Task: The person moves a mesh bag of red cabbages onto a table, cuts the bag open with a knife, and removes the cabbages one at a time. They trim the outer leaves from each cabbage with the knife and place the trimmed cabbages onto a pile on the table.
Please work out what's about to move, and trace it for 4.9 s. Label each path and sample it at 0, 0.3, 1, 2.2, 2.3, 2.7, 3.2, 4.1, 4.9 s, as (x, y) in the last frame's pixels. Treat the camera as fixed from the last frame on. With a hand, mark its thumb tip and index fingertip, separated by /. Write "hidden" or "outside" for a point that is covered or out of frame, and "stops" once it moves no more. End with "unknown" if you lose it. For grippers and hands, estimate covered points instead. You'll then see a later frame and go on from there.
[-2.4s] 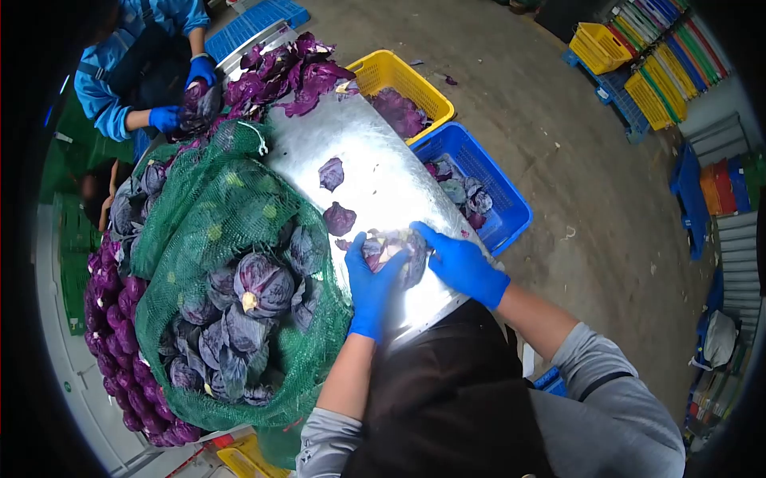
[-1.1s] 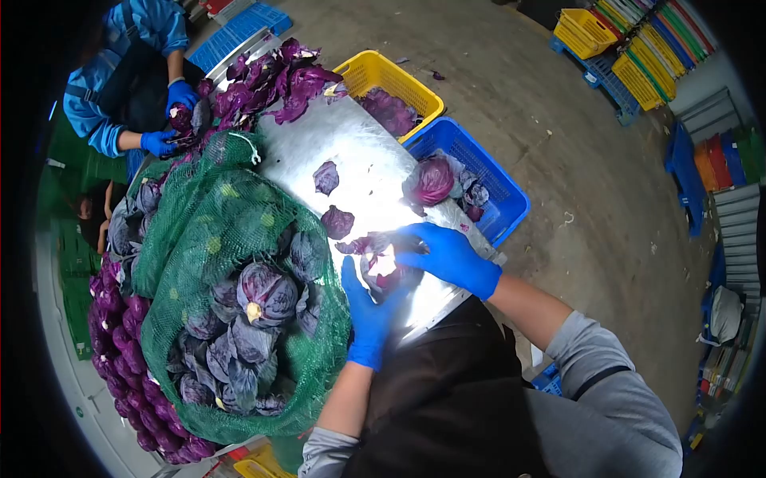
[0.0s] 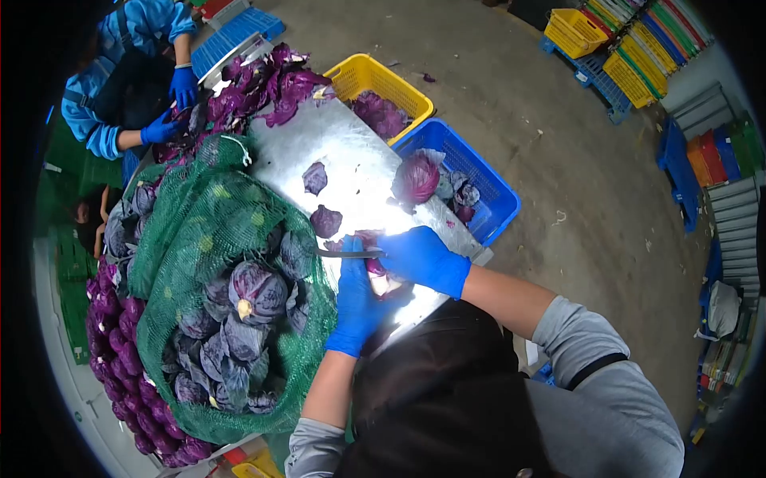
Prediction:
red cabbage: (383, 275) (374, 281) (368, 263) (356, 263) (353, 263) (362, 258) (376, 267) (379, 263) (380, 254)
knife: (353, 253) (356, 247) (365, 232) (348, 256) (347, 259) (360, 234) (361, 237) (363, 243) (363, 245)
purple cabbage leaf: hidden (407, 232) (423, 211) stops
left hand: (403, 293)/(359, 239) (402, 306)/(352, 262) (392, 248)/(359, 231) (381, 291)/(344, 257) (375, 287)/(327, 256) (386, 277)/(341, 245) (389, 287)/(345, 254) (403, 274)/(344, 256) (406, 260)/(366, 237)
right hand: (382, 255)/(381, 249) (413, 214)/(416, 208) (388, 248)/(385, 222) (368, 274)/(369, 240) (373, 273)/(365, 246) (369, 258)/(377, 225) (426, 222)/(430, 211) (392, 256)/(378, 237) (391, 252)/(377, 221)

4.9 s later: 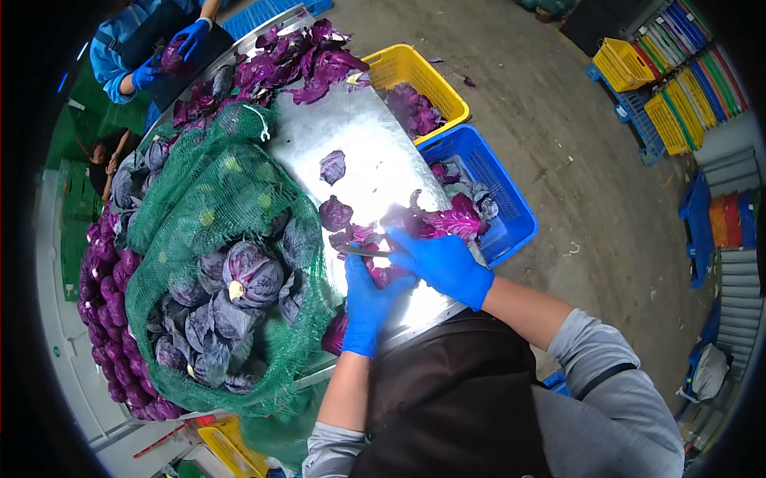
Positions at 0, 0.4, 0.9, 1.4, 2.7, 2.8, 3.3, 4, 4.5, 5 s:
red cabbage: (385, 265) (396, 276) (388, 279) (379, 282) (387, 272) (383, 271) (387, 277) (359, 278) (358, 265) (357, 264)
knife: (369, 252) hidden hidden hidden (381, 250) (377, 253) (372, 244) (374, 251) (358, 264) (355, 275)
purple cabbage leaf: hidden (390, 227) (372, 193) stops
left hand: (411, 277)/(374, 244) (416, 302)/(363, 262) (410, 309)/(359, 259) (405, 311)/(353, 262) (402, 286)/(354, 258) (411, 283)/(359, 250) (407, 301)/(356, 254) (379, 292)/(341, 259) (369, 282)/(338, 253) (373, 286)/(340, 249)
right hand: (397, 265)/(389, 230) (392, 225)/(391, 212) (392, 254)/(395, 235) (393, 251)/(382, 234) (397, 264)/(388, 243) (403, 265)/(394, 243) (389, 266)/(388, 247) (397, 270)/(387, 242) (389, 274)/(392, 258) (384, 265)/(390, 256)

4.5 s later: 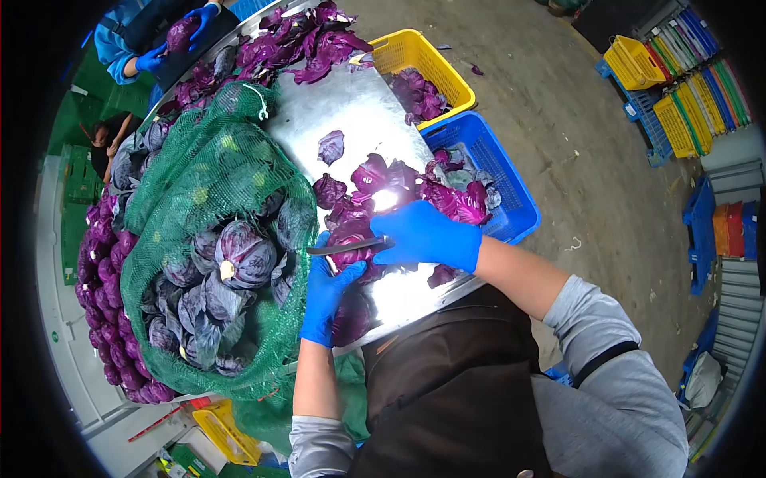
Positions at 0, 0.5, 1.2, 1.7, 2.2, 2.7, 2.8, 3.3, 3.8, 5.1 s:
red cabbage: (352, 247) (351, 246) (349, 243) (350, 245) (367, 268) (387, 272) (387, 269) (378, 276) (336, 278) (336, 273)
knife: (351, 246) (349, 258) (346, 266) (345, 258) (405, 173) (399, 239) (403, 230) (417, 192) (359, 217) (318, 249)
left hand: (362, 265)/(332, 235) (366, 269)/(334, 230) (361, 261)/(333, 231) (360, 260)/(330, 234) (385, 297)/(339, 248) (410, 285)/(355, 257) (418, 284)/(359, 251) (410, 298)/(344, 255) (319, 302)/(314, 264) (300, 280)/(318, 255)
right hand: (383, 257)/(387, 242) (379, 248)/(385, 239) (380, 249)/(382, 237) (380, 253)/(385, 240) (420, 192)/(426, 179) (397, 255)/(397, 239) (398, 263)/(395, 249) (438, 210)/(441, 191) (358, 236)/(357, 211) (354, 270)/(352, 240)

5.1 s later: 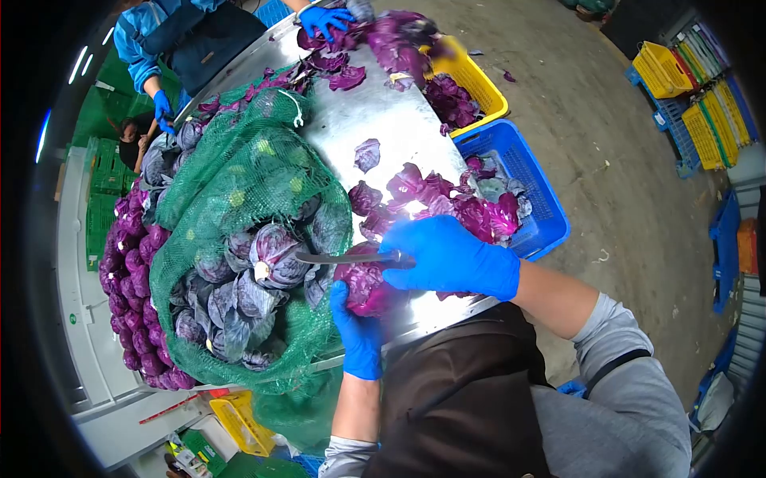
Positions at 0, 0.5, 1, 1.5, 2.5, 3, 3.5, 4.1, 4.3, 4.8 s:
red cabbage: (370, 280) (364, 273) (363, 280) (353, 292) (345, 293) (331, 299) (236, 327) (162, 363) (155, 364) (141, 281)
knife: (356, 258) (358, 210) (404, 176) (409, 256) (437, 223) (335, 238) (427, 195) hidden hidden hidden
purple cabbage leaf: hidden hidden (407, 183) (431, 151) (431, 151) (431, 151) hidden hidden hidden hidden
purple cabbage leaf: hidden hidden hidden hidden (429, 246) (389, 239) hidden hidden hidden hidden
left hand: (335, 286)/(353, 262) (324, 273)/(362, 251) (332, 274)/(359, 251) (313, 299)/(341, 265) (301, 309)/(329, 277) (286, 328)/(296, 290) (197, 360)/(208, 315) (152, 383)/(154, 357) (148, 377)/(154, 359) (131, 343)/(142, 333)
right hand: (389, 280)/(388, 251) (388, 257)/(387, 230) (415, 205)/(415, 177) (388, 257)/(383, 247) (436, 257)/(445, 244) (336, 299)/(318, 251) (421, 204)/(421, 214) (393, 223)/(392, 227) (412, 220)/(412, 224) (423, 216)/(431, 219)

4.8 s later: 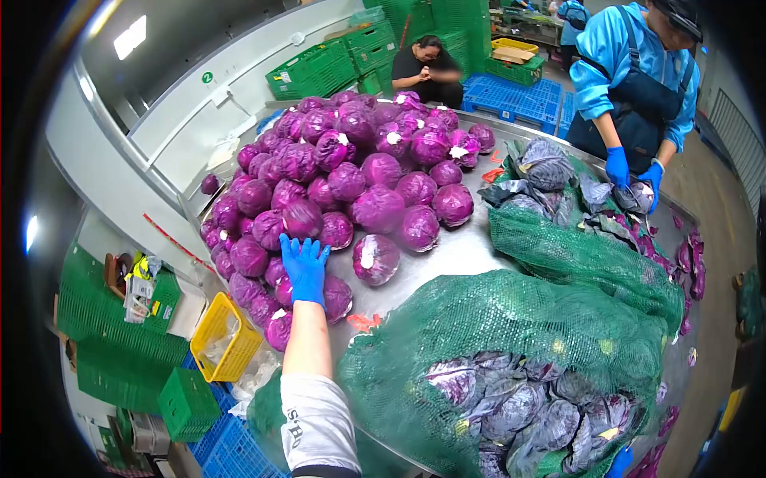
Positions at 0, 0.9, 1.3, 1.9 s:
knife: hidden (637, 435) (639, 447) (641, 466)
red cabbage: (608, 423) (608, 423) (609, 420) (623, 473)
left hand: (279, 238)/(297, 238) (573, 433)/(576, 418) (619, 425)/(610, 400) outside/(654, 453)
right hand: (626, 439)/(622, 442) (626, 442)/(620, 445) (617, 441)/(635, 414) (639, 469)/(633, 459)

